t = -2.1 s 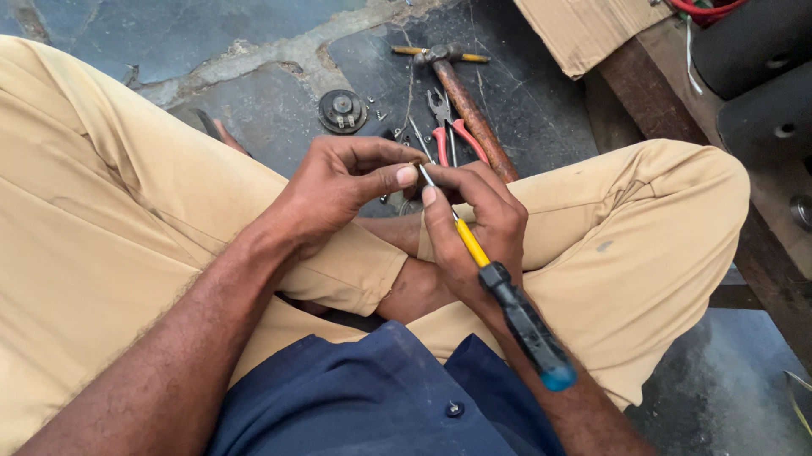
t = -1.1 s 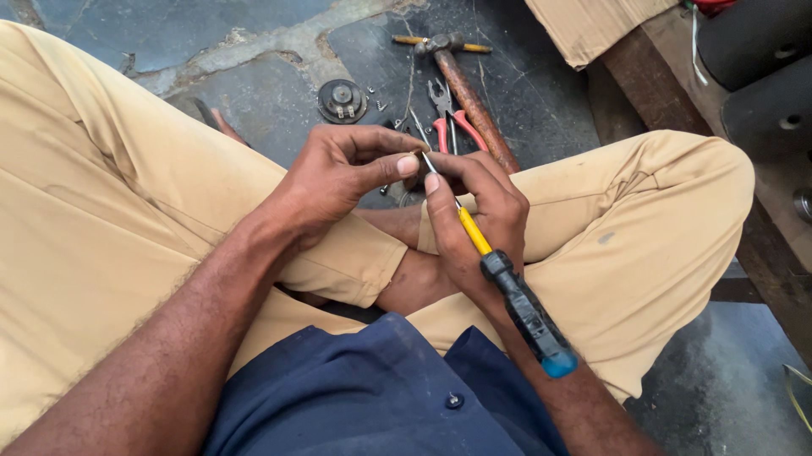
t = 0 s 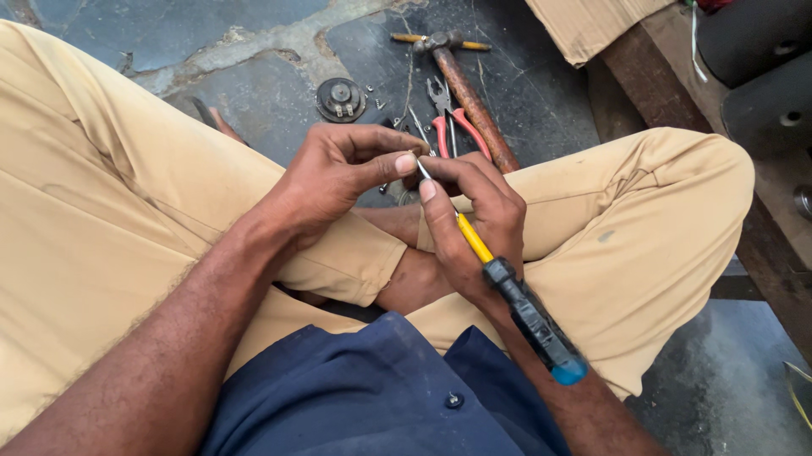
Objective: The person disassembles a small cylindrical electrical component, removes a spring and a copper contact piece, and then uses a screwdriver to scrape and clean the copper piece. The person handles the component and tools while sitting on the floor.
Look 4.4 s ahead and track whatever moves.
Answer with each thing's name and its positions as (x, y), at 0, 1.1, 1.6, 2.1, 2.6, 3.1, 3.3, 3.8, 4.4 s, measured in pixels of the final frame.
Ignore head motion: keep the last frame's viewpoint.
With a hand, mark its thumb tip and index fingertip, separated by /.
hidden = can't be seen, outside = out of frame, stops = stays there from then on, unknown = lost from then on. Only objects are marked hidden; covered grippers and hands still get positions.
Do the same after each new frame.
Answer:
screwdriver with yellow shaft and black-blue handle: (495, 267) (494, 264) (496, 264) (514, 243) (536, 232) (519, 235) (516, 238) (520, 240) (523, 241)
right hand: (431, 182)/(422, 161) (434, 178)/(426, 156) (433, 179)/(424, 158) (441, 166)/(431, 164) (458, 159)/(445, 171) (443, 163)/(436, 176) stops

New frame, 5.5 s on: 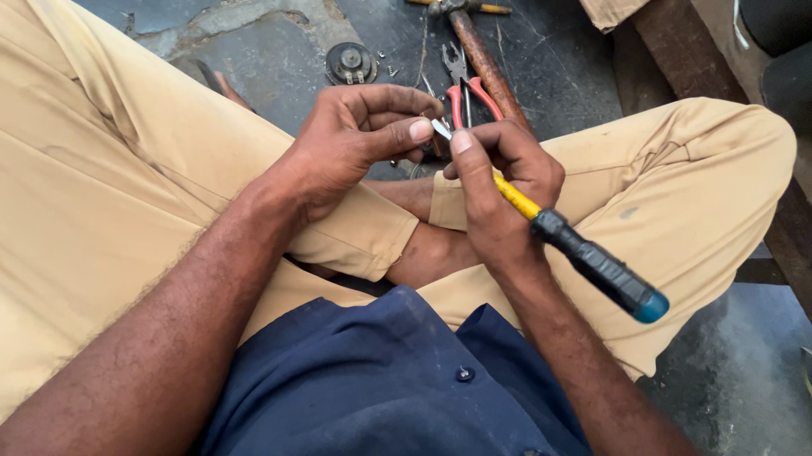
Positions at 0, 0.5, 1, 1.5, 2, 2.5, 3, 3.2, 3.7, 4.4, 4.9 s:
screwdriver with yellow shaft and black-blue handle: (544, 222) (545, 220) (548, 219) (551, 217) (547, 221) (541, 227) (549, 226) (550, 227) (565, 214) (576, 179) (577, 179)
small copper contact piece: (435, 132) (435, 132) (439, 133) (442, 135) (442, 137) (440, 137) (447, 136) (449, 135) (447, 108) (447, 95) (446, 94)
left hand: (427, 127)/(438, 110) (426, 127)/(436, 110) (428, 126)/(439, 111) (429, 131)/(439, 113) (431, 133)/(439, 115) (431, 133)/(441, 117) (437, 136)/(449, 116) (437, 132)/(449, 114) (440, 117)/(453, 101) (437, 104)/(446, 89) (436, 104)/(445, 89)
right hand: (464, 133)/(461, 150) (464, 134)/(458, 151) (464, 134)/(458, 149) (468, 134)/(460, 147) (466, 132)/(458, 146) (467, 135)/(460, 149) (471, 136)/(462, 145) (470, 133)/(463, 143) (473, 116)/(465, 130) (475, 91)/(464, 116) (473, 94)/(466, 112)

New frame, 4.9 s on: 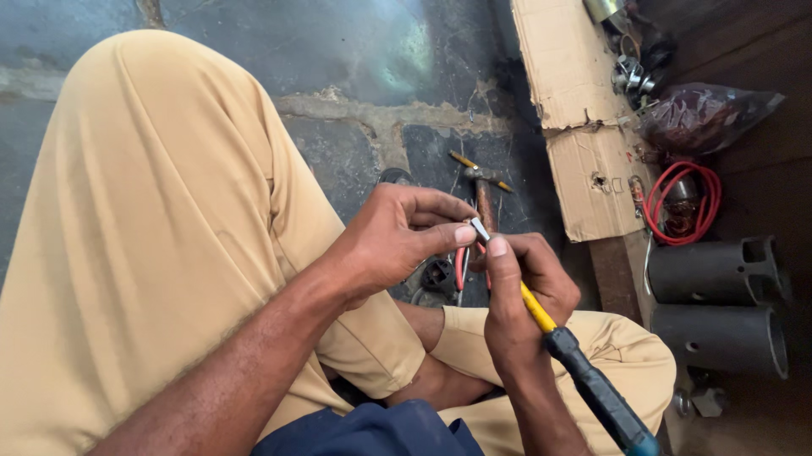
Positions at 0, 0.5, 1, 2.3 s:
screwdriver with yellow shaft and black-blue handle: (557, 339) (546, 342) (518, 366) (553, 190)
small copper contact piece: (473, 228) (469, 235) (460, 244) hidden
left hand: (466, 234)/(471, 222) (465, 234)/(470, 224) (457, 242)/(462, 233) (385, 239)/(375, 205)
right hand: (498, 240)/(485, 249) (492, 245)/(483, 252) (481, 267)/(480, 263) (540, 180)/(526, 180)

